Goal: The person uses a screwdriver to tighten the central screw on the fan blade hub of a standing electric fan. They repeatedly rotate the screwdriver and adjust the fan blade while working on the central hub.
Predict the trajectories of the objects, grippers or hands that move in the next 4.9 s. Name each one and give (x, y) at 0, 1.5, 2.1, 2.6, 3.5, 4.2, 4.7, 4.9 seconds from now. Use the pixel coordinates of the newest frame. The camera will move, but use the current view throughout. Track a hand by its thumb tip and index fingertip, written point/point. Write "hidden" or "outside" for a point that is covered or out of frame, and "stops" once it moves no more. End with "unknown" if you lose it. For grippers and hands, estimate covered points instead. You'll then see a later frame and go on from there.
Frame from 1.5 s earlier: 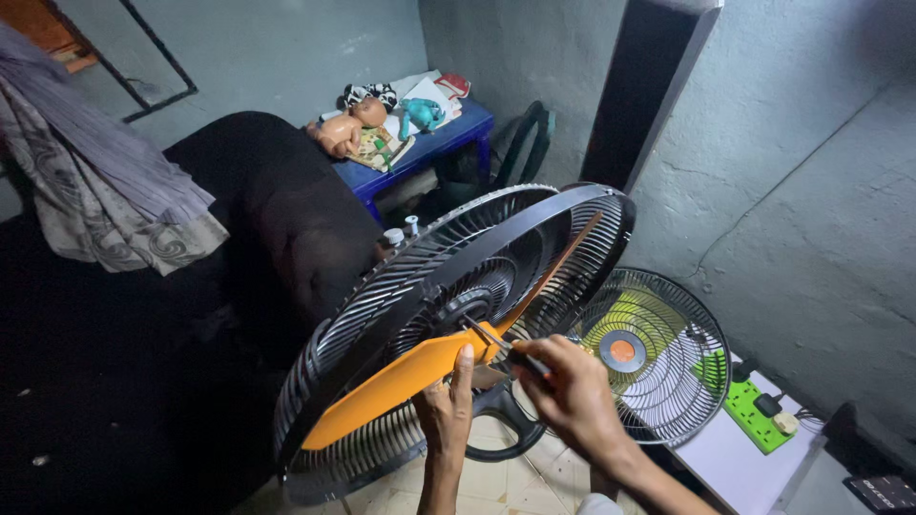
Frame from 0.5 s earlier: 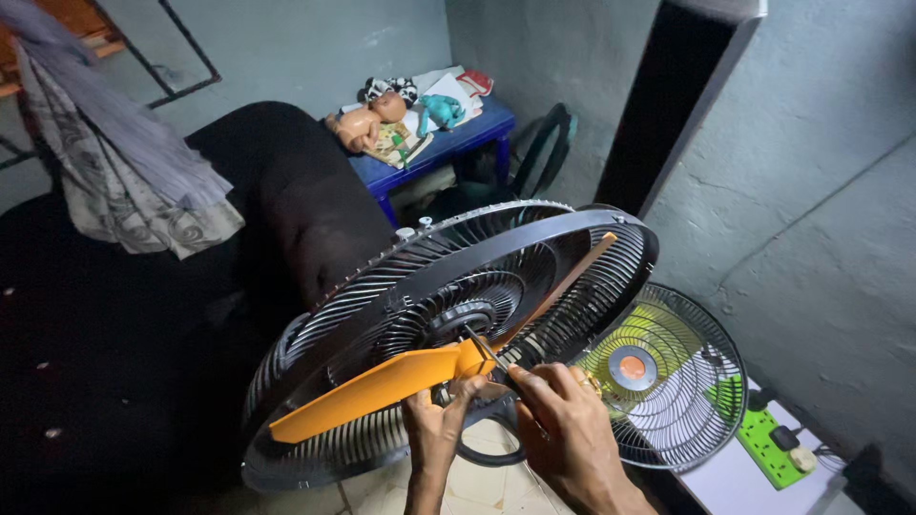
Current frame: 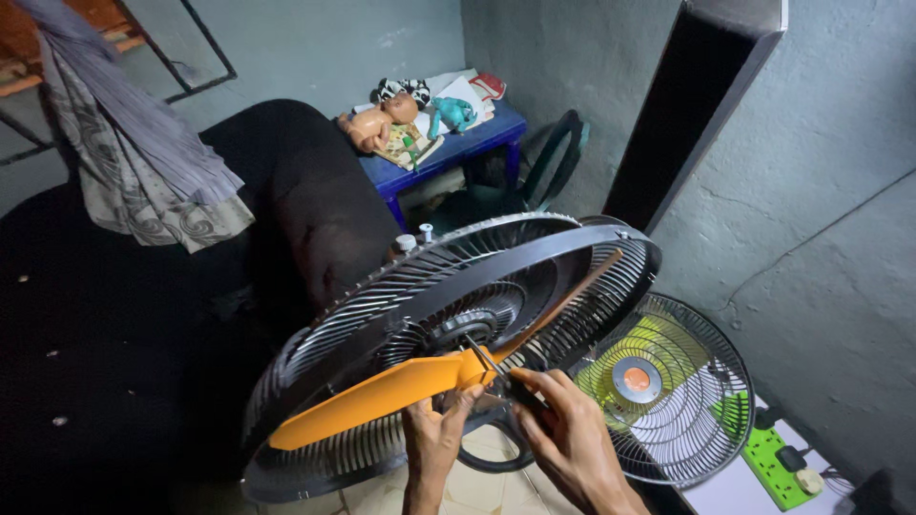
black and orange screwdriver: (510, 382) (547, 409) (623, 486) (446, 381) (456, 321) (371, 314) (355, 310) (361, 309)
black standing fan: (458, 338) (468, 333) (472, 338) (464, 340) (466, 336) (478, 335) stops
left hand: (478, 386)/(460, 366) (478, 384)/(461, 369) (485, 390)/(472, 362) (485, 436)/(482, 423) (483, 390)/(466, 355) (502, 384)/(483, 361) (507, 385)/(485, 363) (510, 387)/(486, 363)
right hand: (521, 411)/(517, 371) (558, 446)/(555, 401) outside/(636, 449) (438, 402)/(425, 349) (441, 356)/(442, 314) (377, 362)/(360, 304) (361, 354)/(341, 317) (368, 354)/(352, 309)

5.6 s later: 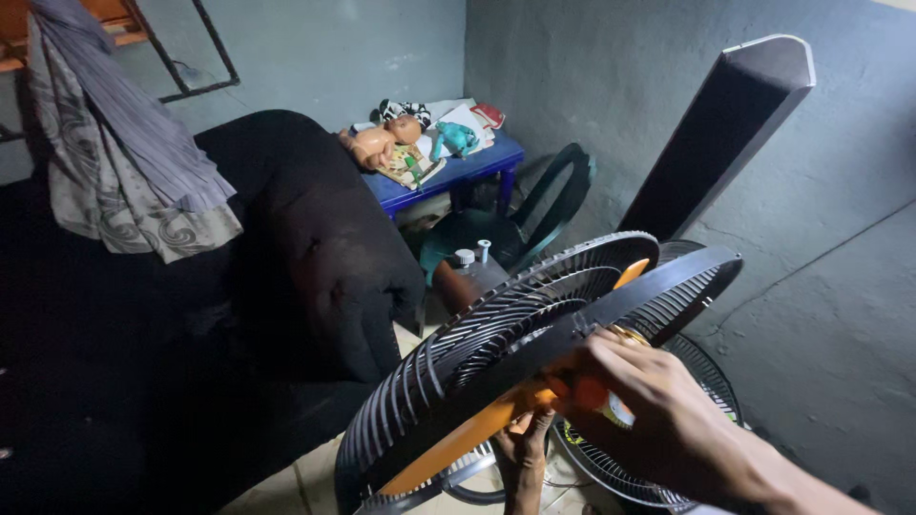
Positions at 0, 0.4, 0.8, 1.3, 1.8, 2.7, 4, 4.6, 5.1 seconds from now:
black and orange screwdriver: (580, 391) (606, 421) (571, 425) (557, 415) (556, 415) (561, 449) (571, 470) (553, 453) (560, 462)
orange fan blade: (532, 396) (539, 398) (539, 394) (540, 388) (542, 382) (546, 379) (536, 369) (528, 369) (513, 365)
black standing fan: (521, 365) (524, 363) (524, 360) (524, 358) (525, 358) (525, 362) (516, 344) (511, 340) (494, 336)
left hand: (549, 412)/(522, 391) (552, 410)/(528, 390) (555, 412)/(529, 389) (548, 419)/(530, 398) (554, 433)/(541, 410) (515, 405)/(508, 392) (497, 386)/(495, 380) (496, 389)/(494, 385) (477, 385)/(471, 385)
right hand: (572, 419)/(560, 368) (604, 435)/(610, 381) (615, 428)/(585, 424) (575, 454)/(570, 433) (564, 452)/(550, 414) (573, 449)/(563, 439) (593, 462)/(555, 452) (550, 481)/(551, 456) (582, 475)/(544, 465)

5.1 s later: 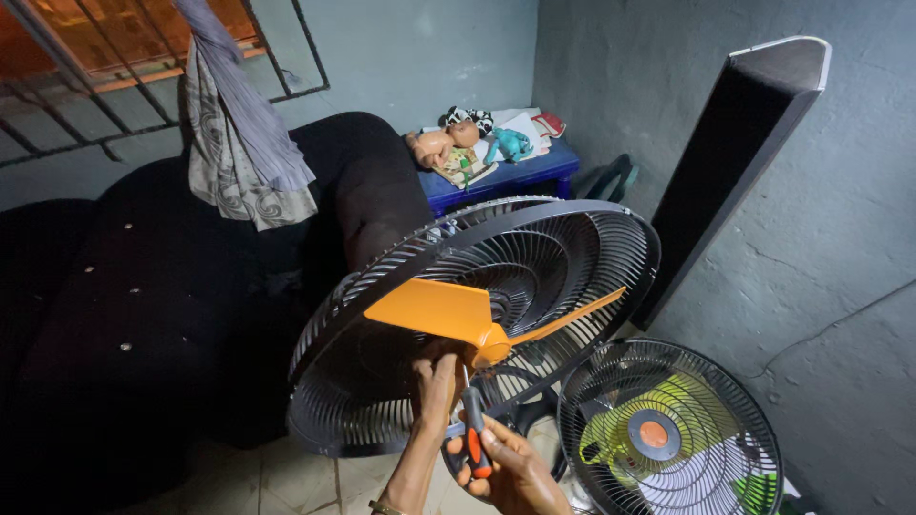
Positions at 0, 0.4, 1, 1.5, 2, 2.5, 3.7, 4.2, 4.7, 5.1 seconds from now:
black and orange screwdriver: (472, 416) (463, 408) (453, 409) (459, 402) (447, 404) (455, 404) (535, 481) (497, 460) (520, 434) (480, 428)
orange fan blade: (490, 345) (492, 347) (491, 346) (489, 344) (487, 345) (489, 348) (470, 334) (475, 330) (500, 326) (461, 298)
black standing fan: (477, 315) (486, 313) (487, 313) (487, 312) (484, 314) (481, 318) (463, 289) (477, 296) (505, 320) (476, 306)
left hand: (449, 354)/(449, 356) (451, 351)/(448, 351) (450, 349)/(457, 345) (449, 351)/(456, 340) (443, 347)/(454, 345) (444, 357)/(451, 353) (435, 362)/(423, 355) (468, 365)/(438, 342) (489, 362)/(474, 332) (453, 354)/(446, 332)
right hand: (485, 430)/(461, 418) (454, 435)/(459, 412) (457, 427)/(446, 414) (448, 429)/(456, 412) (450, 417)/(439, 405) (455, 421)/(448, 414) outside/(535, 491) (504, 480)/(511, 457) (553, 451)/(554, 422) (567, 462)/(567, 432)

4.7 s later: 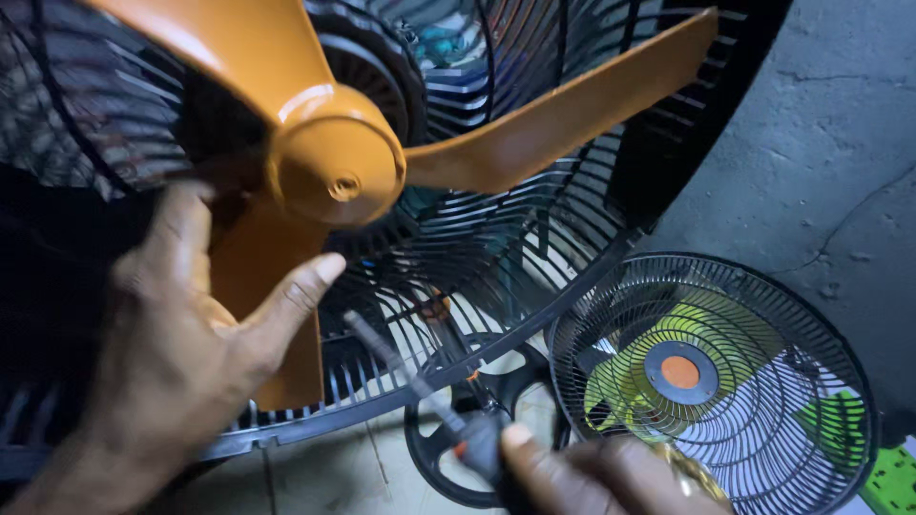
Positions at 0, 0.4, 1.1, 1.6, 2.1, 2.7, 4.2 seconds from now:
black and orange screwdriver: (465, 433) (367, 441) (574, 360) (508, 342) (433, 335) (364, 393) (345, 390)
orange fan blade: (336, 157) (257, 143) (342, 158) (358, 176) (345, 175) (299, 235) (330, 276)
black standing fan: (343, 136) (310, 164) (347, 189) (358, 208) (311, 134) (252, 142) (256, 235)
left hand: (329, 265)/(259, 186) (279, 285)/(257, 242) (323, 296)/(277, 209) (333, 311)/(274, 203) (320, 323)/(232, 298) (232, 347)/(147, 271) (282, 355)/(266, 346)
right hand: (552, 452)/(538, 383) (590, 467)/(575, 400) (580, 417)/(643, 377) (499, 377)/(540, 326) (430, 383)/(462, 324) (368, 415)/(367, 371) (339, 391)/(357, 370)

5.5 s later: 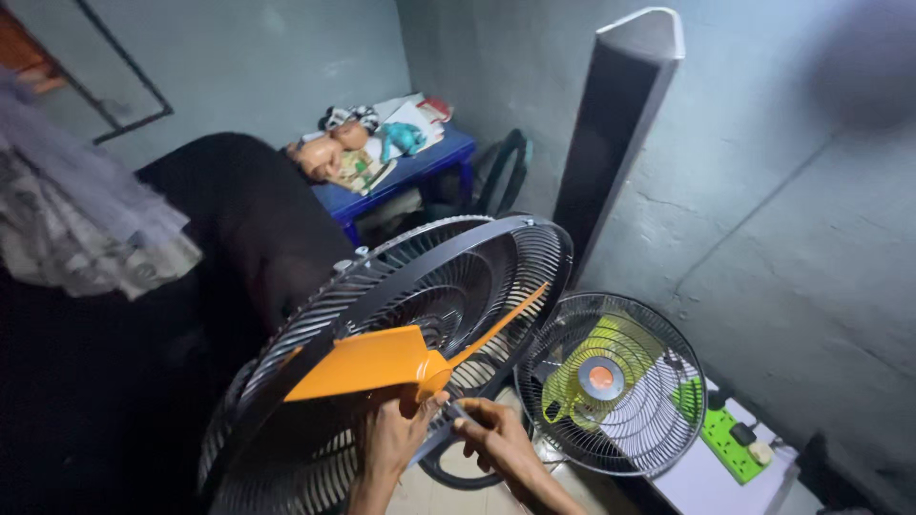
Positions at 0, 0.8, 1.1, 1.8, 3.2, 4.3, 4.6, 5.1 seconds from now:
black and orange screwdriver: (462, 416) (453, 418) (451, 423) (461, 428) (447, 433) (448, 432) (456, 426) (451, 431)
left hand: (445, 393)/(422, 380) (446, 398)/(422, 393) (438, 403)/(416, 398) (437, 405)/(419, 375) (433, 416)/(414, 408) (427, 400)/(408, 399) (423, 402)/(415, 410) (416, 399)/(408, 393)
right hand: (458, 423)/(449, 412) (453, 424)/(448, 417) (463, 435)/(453, 415) (463, 415)/(453, 419) (440, 447)/(447, 421) (453, 453)/(440, 416) (454, 437)/(454, 406) (451, 446)/(448, 411)

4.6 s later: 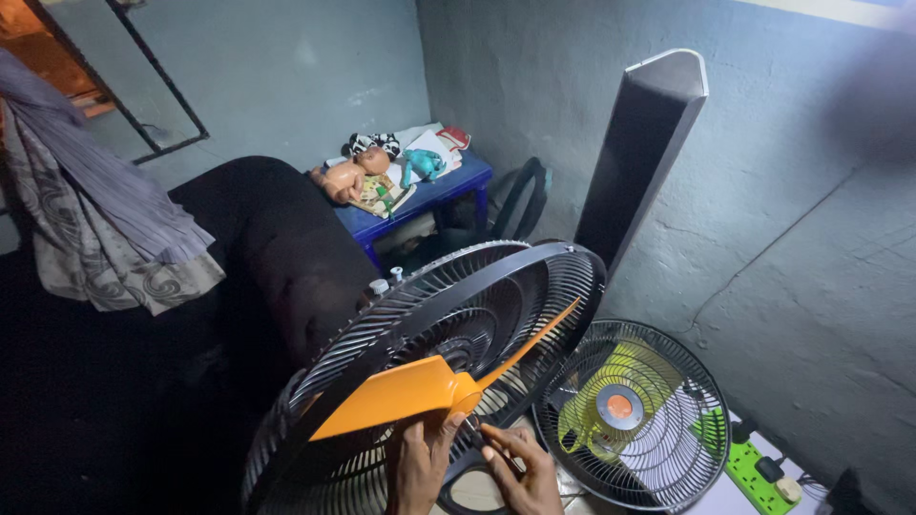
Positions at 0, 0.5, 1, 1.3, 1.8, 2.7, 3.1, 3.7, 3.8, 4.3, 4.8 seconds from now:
black and orange screwdriver: (488, 442) (485, 447) (482, 436) (481, 439) (481, 438) (480, 435) (538, 459) (519, 423) (512, 420) (492, 412) (493, 404)
orange fan blade: (464, 393) (458, 394) (457, 389) (454, 397) (451, 395) (446, 396) (449, 400) (449, 406) (452, 408) (454, 406) (457, 402)
left hand: (457, 417)/(446, 425) (452, 413)/(441, 407) (451, 410)/(443, 406) (445, 415)/(440, 411) (439, 417)/(445, 415) (430, 419)/(441, 415) (433, 421)/(437, 421) (438, 423)/(425, 419) (440, 425)/(426, 417) (444, 429)/(439, 420) (446, 420)/(438, 417)
right hand: (486, 453)/(485, 423) (485, 462)/(482, 427) (479, 444)/(484, 418) (484, 445)/(485, 422) (477, 455)/(480, 421) (478, 444)/(481, 422) (544, 478)/(546, 447) (529, 448)/(528, 409) (524, 447)/(521, 406) (495, 436)/(491, 400) (503, 427)/(494, 392)

